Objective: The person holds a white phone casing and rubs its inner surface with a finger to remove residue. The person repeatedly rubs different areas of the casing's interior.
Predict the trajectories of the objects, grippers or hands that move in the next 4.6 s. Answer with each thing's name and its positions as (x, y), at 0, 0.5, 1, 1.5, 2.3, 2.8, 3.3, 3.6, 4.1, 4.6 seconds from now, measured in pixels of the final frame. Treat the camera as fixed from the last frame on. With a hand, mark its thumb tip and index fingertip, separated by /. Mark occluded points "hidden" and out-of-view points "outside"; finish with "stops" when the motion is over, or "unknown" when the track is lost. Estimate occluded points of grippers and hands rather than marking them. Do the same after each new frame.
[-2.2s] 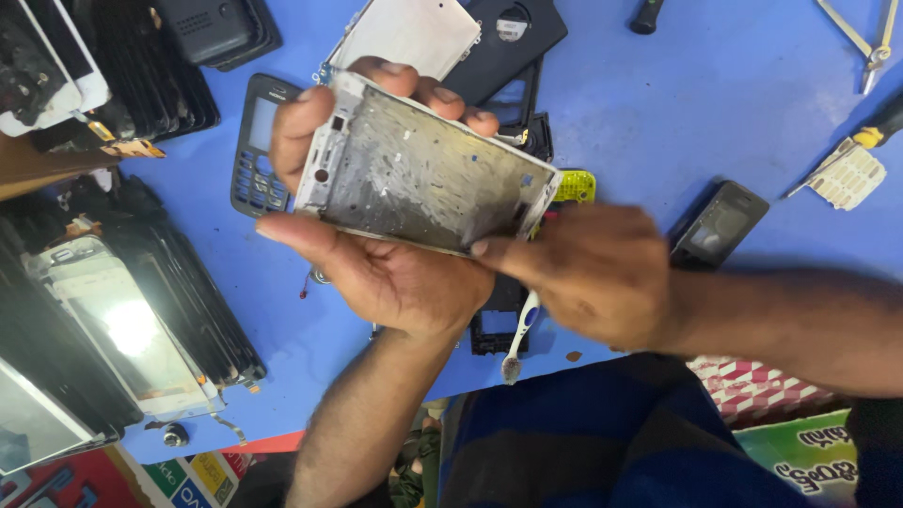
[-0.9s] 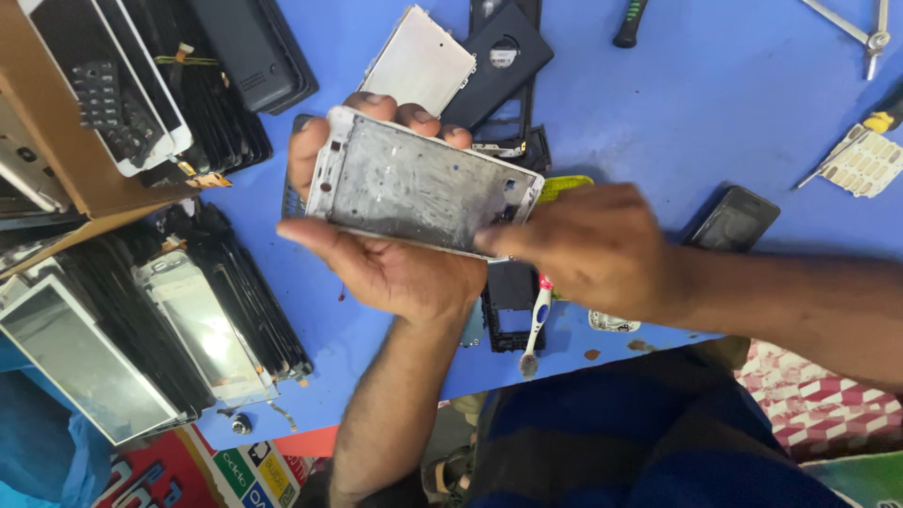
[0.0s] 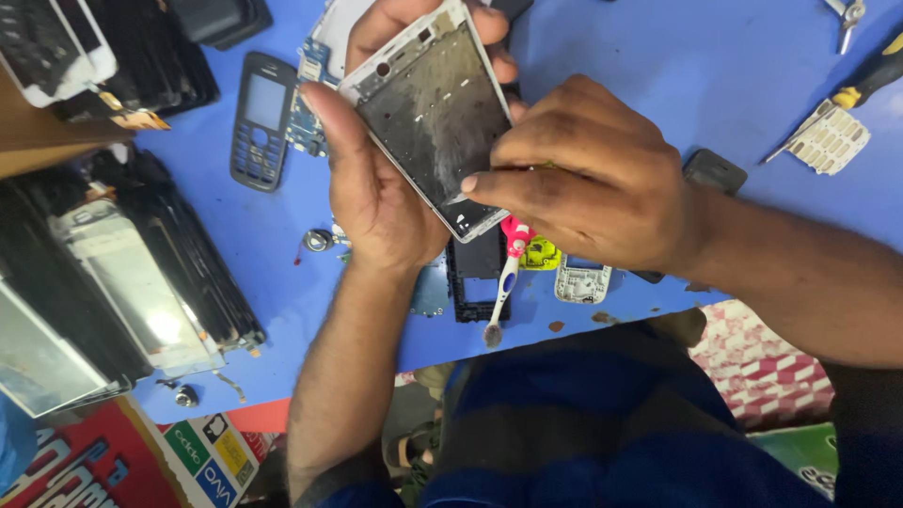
white phone casing: (435, 121) (485, 141) (487, 138) (491, 136) (495, 137) (500, 131) (507, 123) (513, 123) (527, 124) (534, 128)
left hand: (293, 107)/(418, 49) (379, 121)/(503, 61) (382, 123)/(502, 65) (387, 123)/(514, 65) (396, 152)/(511, 61) (392, 158)/(502, 66) (401, 153)/(506, 68) (402, 151)/(507, 65) (413, 143)/(519, 46) (422, 141)/(529, 46)
right hand: (488, 204)/(477, 190) (515, 132)/(506, 121) (595, 82)/(546, 102) (549, 99)/(522, 103) (535, 125)/(531, 115) (525, 136)/(520, 131) (535, 143)/(515, 137) (545, 126)/(521, 115) (546, 129)/(530, 121) (547, 131)/(526, 122)

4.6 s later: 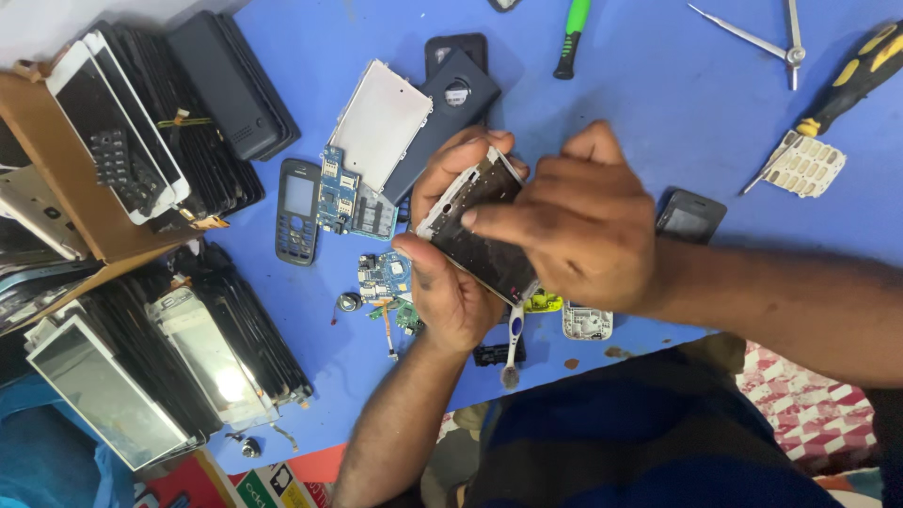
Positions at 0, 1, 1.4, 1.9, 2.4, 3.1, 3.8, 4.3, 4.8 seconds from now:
white phone casing: (483, 226) (481, 221) (481, 214) (482, 217) (481, 213) (487, 226) (496, 243) stops
left hand: (393, 249)/(476, 162) (398, 251)/(472, 159) (401, 255)/(466, 155) (401, 254)/(470, 156) (403, 254)/(473, 161) (399, 253)/(488, 181) (421, 230)/(499, 176) (398, 227)/(512, 178) (393, 236)/(509, 182)
right hand: (500, 221)/(475, 223) (492, 223)/(474, 222) (488, 229)/(473, 226) (503, 222)/(480, 218) (496, 228)/(472, 236) (484, 246)/(474, 244) (488, 244)/(473, 228) (490, 241)/(479, 226) (503, 238)/(496, 230)

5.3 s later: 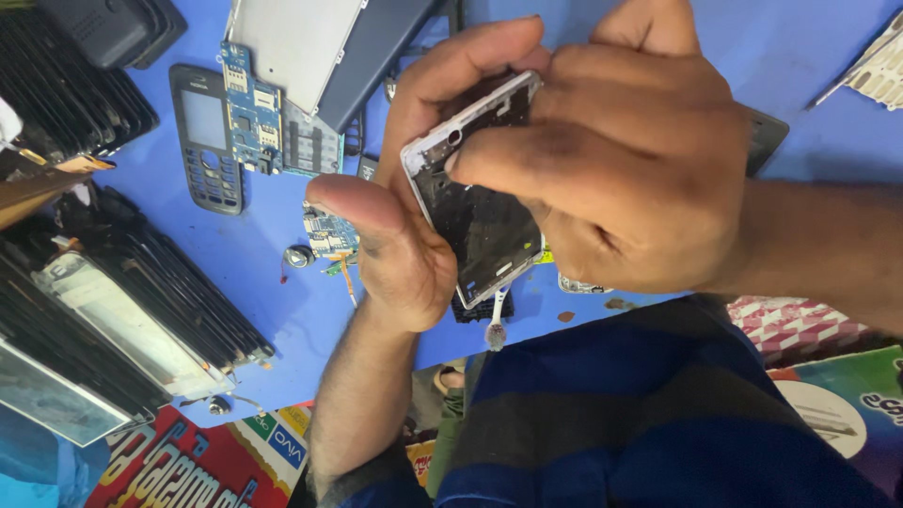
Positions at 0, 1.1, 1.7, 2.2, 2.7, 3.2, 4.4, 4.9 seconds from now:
white phone casing: (477, 188) (440, 192) stops
left hand: (309, 205)/(492, 80) (296, 221)/(438, 105) (306, 236)/(446, 114) (308, 236)/(453, 107) (310, 227)/(457, 114) (307, 226)/(452, 114) (295, 219)/(458, 126) (300, 222)/(468, 119)
right hand: (499, 140)/(476, 155) (492, 147)/(469, 162) (508, 150)/(473, 166) (481, 184)/(473, 183) (485, 168)/(458, 185) (485, 166)/(458, 185) (499, 172)/(471, 187) (495, 190)/(462, 203)

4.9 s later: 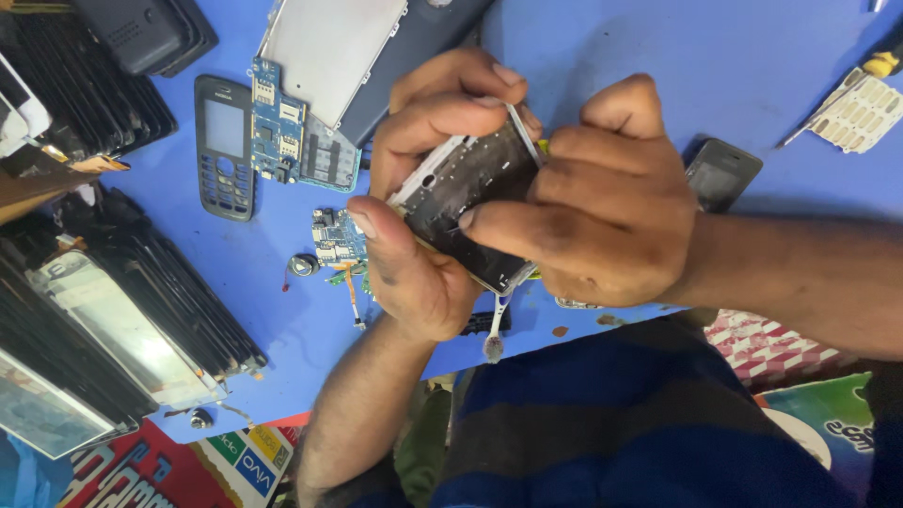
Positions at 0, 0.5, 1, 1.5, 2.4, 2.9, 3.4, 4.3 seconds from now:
white phone casing: (474, 200) (478, 207) (483, 203) (486, 206) (487, 206) (486, 207) (487, 203) (493, 200)
right hand: (512, 206)/(486, 215) (516, 190)/(487, 211) (501, 191)/(487, 207) (497, 209)/(491, 204) (513, 190)/(489, 209) (503, 195)/(488, 212) (500, 189)/(484, 208) (502, 197)/(488, 209)

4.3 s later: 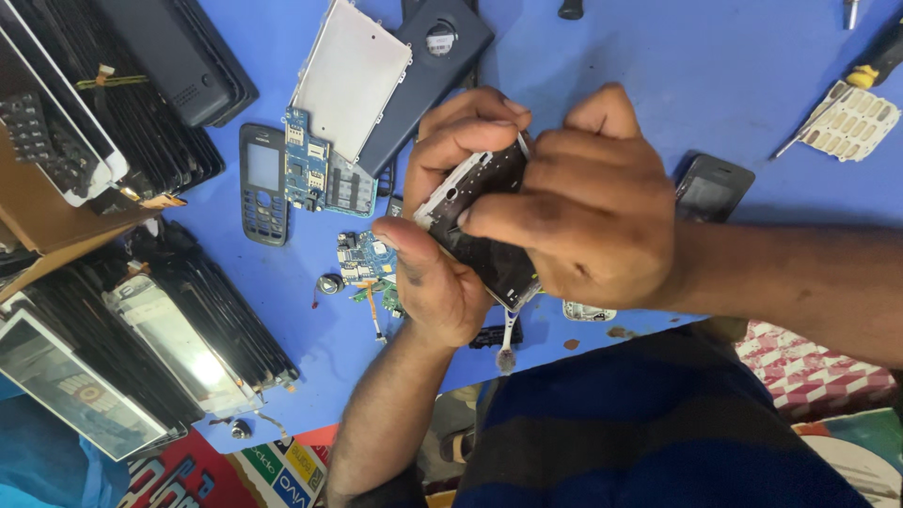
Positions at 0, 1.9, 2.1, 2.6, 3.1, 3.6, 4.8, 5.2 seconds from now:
white phone casing: (484, 217) hidden (512, 204) (449, 274) (457, 256) (458, 252) (464, 246) (458, 244)
left hand: (371, 244)/(498, 163) (588, 167)/(572, 123) (513, 230)/(548, 158) (330, 301)/(477, 188) (335, 293)/(474, 183) (333, 290)/(466, 191) (323, 273)/(454, 183) (311, 269)/(444, 185)

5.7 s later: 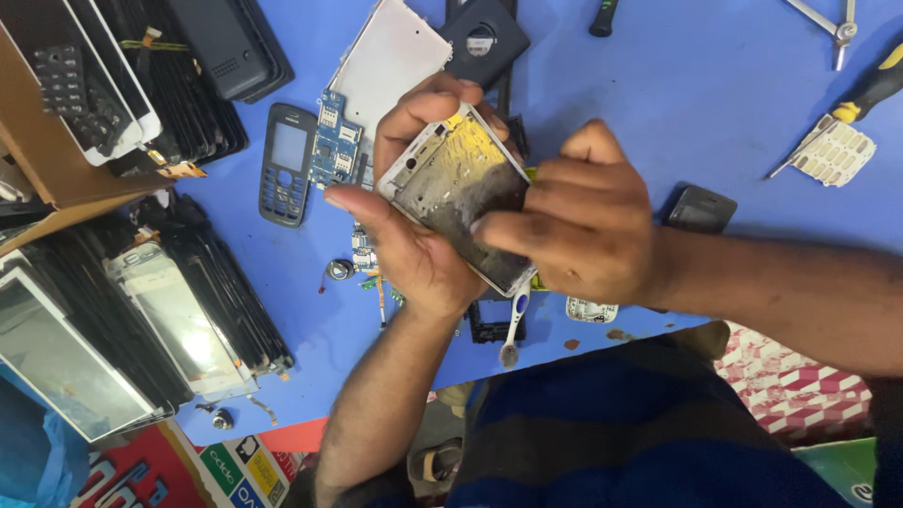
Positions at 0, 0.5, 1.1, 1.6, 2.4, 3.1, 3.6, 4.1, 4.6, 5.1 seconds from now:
white phone casing: (461, 198) (455, 192) (451, 193) (447, 189) (446, 188) (447, 189) (445, 188) (442, 189) (446, 190) (461, 190)
left hand: (326, 204)/(452, 138) (319, 202)/(445, 139) (307, 204)/(437, 139) (314, 193)/(434, 140) (313, 184)/(430, 136) (314, 187)/(431, 139) (306, 197)/(426, 147) (303, 203)/(420, 143) (305, 209)/(430, 149) (321, 209)/(449, 152)
right hand: (510, 223)/(491, 228) (508, 226)/(487, 234) (505, 236)/(483, 239) (507, 241)/(481, 242) (512, 238)/(491, 237) (504, 234)/(489, 241) (508, 231)/(490, 238) (502, 233)/(490, 241) (500, 235)/(488, 246) (514, 237)/(497, 241)

